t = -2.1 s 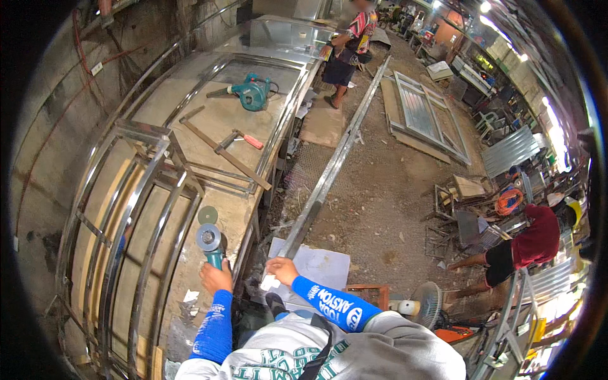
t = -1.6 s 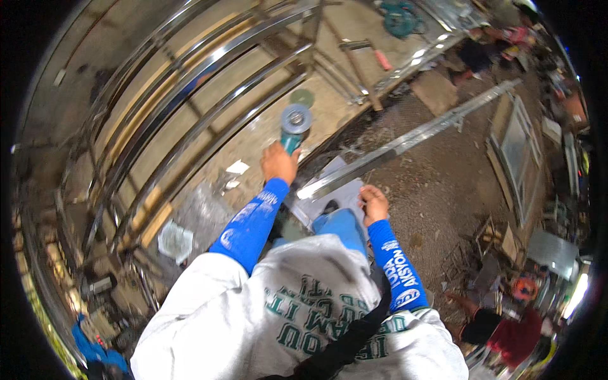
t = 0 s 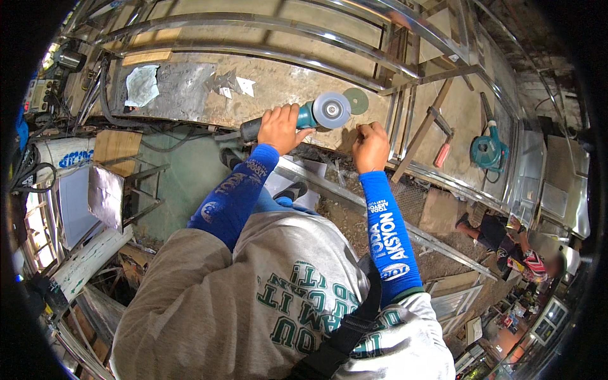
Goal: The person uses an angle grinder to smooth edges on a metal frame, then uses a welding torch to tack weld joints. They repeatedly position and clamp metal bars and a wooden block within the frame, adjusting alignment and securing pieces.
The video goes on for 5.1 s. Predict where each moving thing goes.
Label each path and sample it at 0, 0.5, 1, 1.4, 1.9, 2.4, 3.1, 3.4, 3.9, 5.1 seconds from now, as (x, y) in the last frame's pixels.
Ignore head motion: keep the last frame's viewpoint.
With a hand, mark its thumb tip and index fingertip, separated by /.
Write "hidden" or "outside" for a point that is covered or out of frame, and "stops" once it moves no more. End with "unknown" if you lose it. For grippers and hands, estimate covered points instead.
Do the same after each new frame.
thin tungsten electrode: (355, 128) (355, 129) (356, 126) (357, 126) (356, 126) (356, 125) (356, 124) (357, 122) (475, 181) (352, 128)
right hand: (362, 138)/(359, 130) (359, 143)/(359, 128) (362, 137)/(359, 127) (362, 134)/(360, 126) (359, 140)/(359, 125) (360, 140)/(360, 124) (361, 141)/(360, 122) (361, 132)/(360, 119) (464, 204)/(453, 184) (359, 140)/(358, 131)

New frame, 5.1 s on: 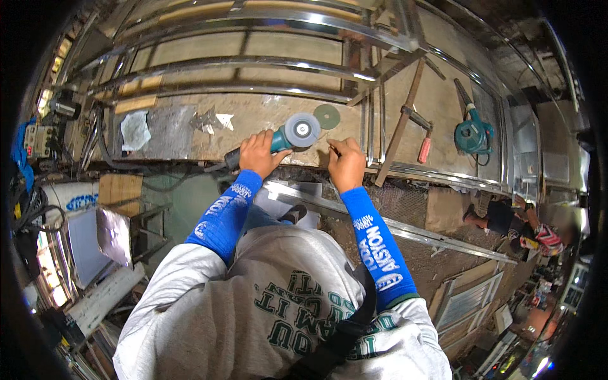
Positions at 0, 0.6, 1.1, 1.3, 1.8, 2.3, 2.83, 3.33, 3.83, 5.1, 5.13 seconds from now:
left hand: (288, 152)/(272, 131) (292, 151)/(275, 131) (292, 151)/(275, 130) (290, 151)/(274, 130) (290, 152)/(274, 130) (290, 151)/(274, 130) (280, 150)/(270, 125) (225, 218)/(210, 212) (221, 220)/(218, 218) (173, 289)/(174, 291) (174, 289)/(174, 292)
right hand: (334, 151)/(332, 142) (336, 144)/(331, 133) (337, 141)/(331, 130) (338, 142)/(331, 130) (340, 144)/(332, 129) (340, 145)/(332, 128) (339, 176)/(334, 176) (344, 229)/(339, 227) (300, 198)/(296, 185) (139, 179)/(142, 176) (136, 171)/(139, 166)

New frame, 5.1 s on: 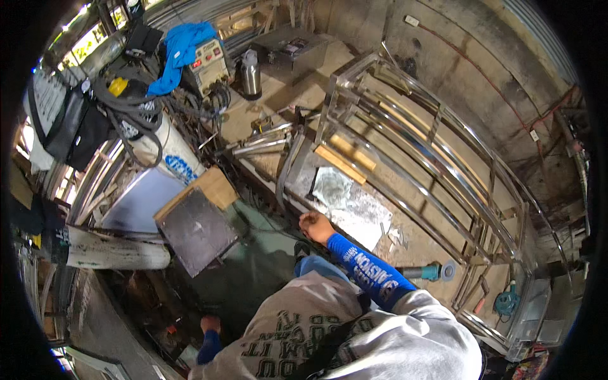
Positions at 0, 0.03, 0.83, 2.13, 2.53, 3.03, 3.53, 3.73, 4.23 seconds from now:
thin tungsten electrode: hidden hidden hidden (248, 154) (243, 151) (230, 158) (252, 155) (253, 157) (244, 152)
black TIG welding torch: (299, 133) (299, 133) (289, 108) (275, 158) (268, 154) (252, 153) (280, 163) (281, 166) (275, 158)
left hand: (216, 316)/(213, 317) (217, 317)/(214, 318) (220, 272)/(218, 270) (245, 157)/(243, 139) (239, 156)/(237, 140) (231, 160)/(230, 143) (242, 159)/(244, 156) (241, 160)/(243, 157) (232, 156)/(233, 154)
right hand: (299, 222)/(298, 220) (298, 212)/(299, 209) (288, 129)/(285, 135) (297, 192)/(290, 201) (289, 188)/(283, 199) (271, 189)/(268, 203) (295, 197)/(283, 206) (297, 200)/(285, 210) (294, 192)/(281, 203)

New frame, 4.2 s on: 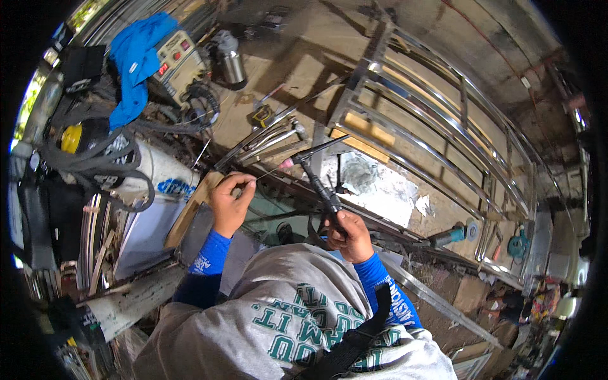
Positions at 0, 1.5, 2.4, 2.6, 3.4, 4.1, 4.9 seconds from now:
thin tungsten electrode: (266, 174) (307, 162) (361, 164) (365, 163) hidden hidden hidden
black TIG welding torch: (316, 181) (344, 175) (392, 175) (396, 173) (384, 180) (370, 193) (343, 176)
left hand: (254, 183)/(253, 179) (302, 165)/(299, 162) (357, 167)/(361, 163) (361, 168)/(365, 160) (389, 160)/(377, 152) (345, 169)/(344, 176) (332, 154)/(327, 147)
right hand: (343, 211)/(329, 225) (374, 206)/(358, 218) (418, 204)/(401, 214) (421, 203)/(405, 213) (403, 205)/(394, 216) (387, 202)/(385, 202) (418, 204)/(421, 201)

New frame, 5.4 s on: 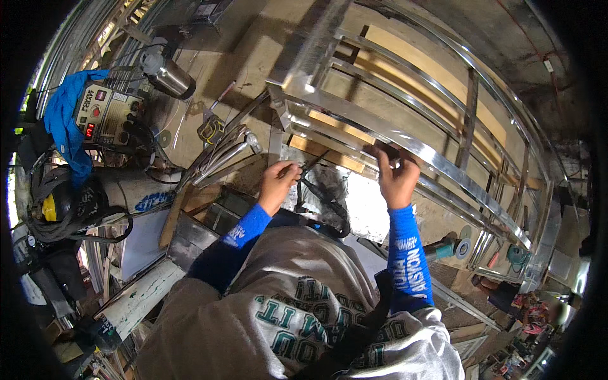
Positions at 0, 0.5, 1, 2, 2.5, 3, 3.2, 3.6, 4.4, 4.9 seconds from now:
stainless steel tube frame: (427, 133) (435, 131) (421, 145) stops
bunch of triangular metal pieces: (408, 218) (408, 218) (408, 218) (408, 218) (398, 212) (396, 209) (397, 208) (392, 201) (356, 219) (326, 229)
left hand: (294, 169)/(295, 166) (299, 150)/(290, 139) (264, 122)/(265, 106) (391, 195)/(399, 171) (381, 210)/(411, 205) (390, 210)/(403, 201) (391, 211)/(399, 202) (393, 206)/(394, 199) (365, 203)/(365, 214) (331, 214)/(335, 222)
right hand: (380, 157)/(387, 148) (387, 137)/(391, 132) (386, 135)/(392, 134) (457, 254)/(459, 254) (395, 222)/(411, 211) (399, 219)/(407, 213) (399, 219)/(407, 213) (400, 220)/(405, 213) (400, 232)/(406, 228) (403, 229)/(410, 227)

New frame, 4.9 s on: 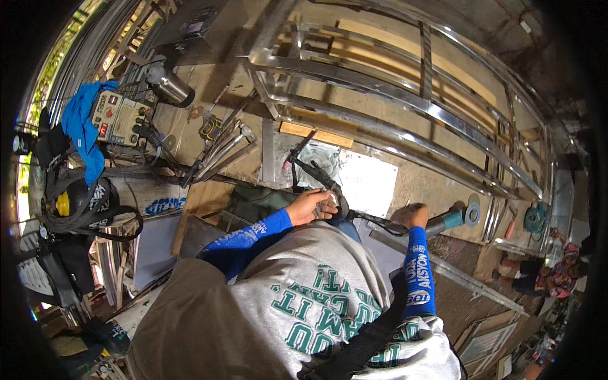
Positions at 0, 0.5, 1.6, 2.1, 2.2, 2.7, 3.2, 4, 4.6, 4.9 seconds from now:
bunch of triangular metal pieces: (325, 206) (298, 206) (257, 166) (250, 155) (252, 153) (243, 130) (241, 148) stops
short flat metal bar: (268, 151) (268, 151) (268, 151) (268, 151) (268, 151) (268, 151) (268, 151) (229, 126) (237, 147) (237, 147)
left hand: (327, 190)/(333, 198) (301, 186)/(309, 193) (264, 170)/(263, 162) (254, 160)/(252, 149) (255, 159)/(252, 147) (247, 139)/(245, 124) (247, 154)/(237, 150) (226, 140)/(218, 134) (282, 199)/(282, 186) (266, 219)/(269, 213)
right hand: (409, 207)/(416, 205) (392, 190)/(399, 185) (306, 198)/(319, 185) (318, 223)/(328, 213) (319, 222)/(329, 211) (325, 224)/(332, 212) (326, 229)/(334, 219) (326, 235)/(332, 226) (442, 243)/(443, 242) (464, 221)/(468, 218)

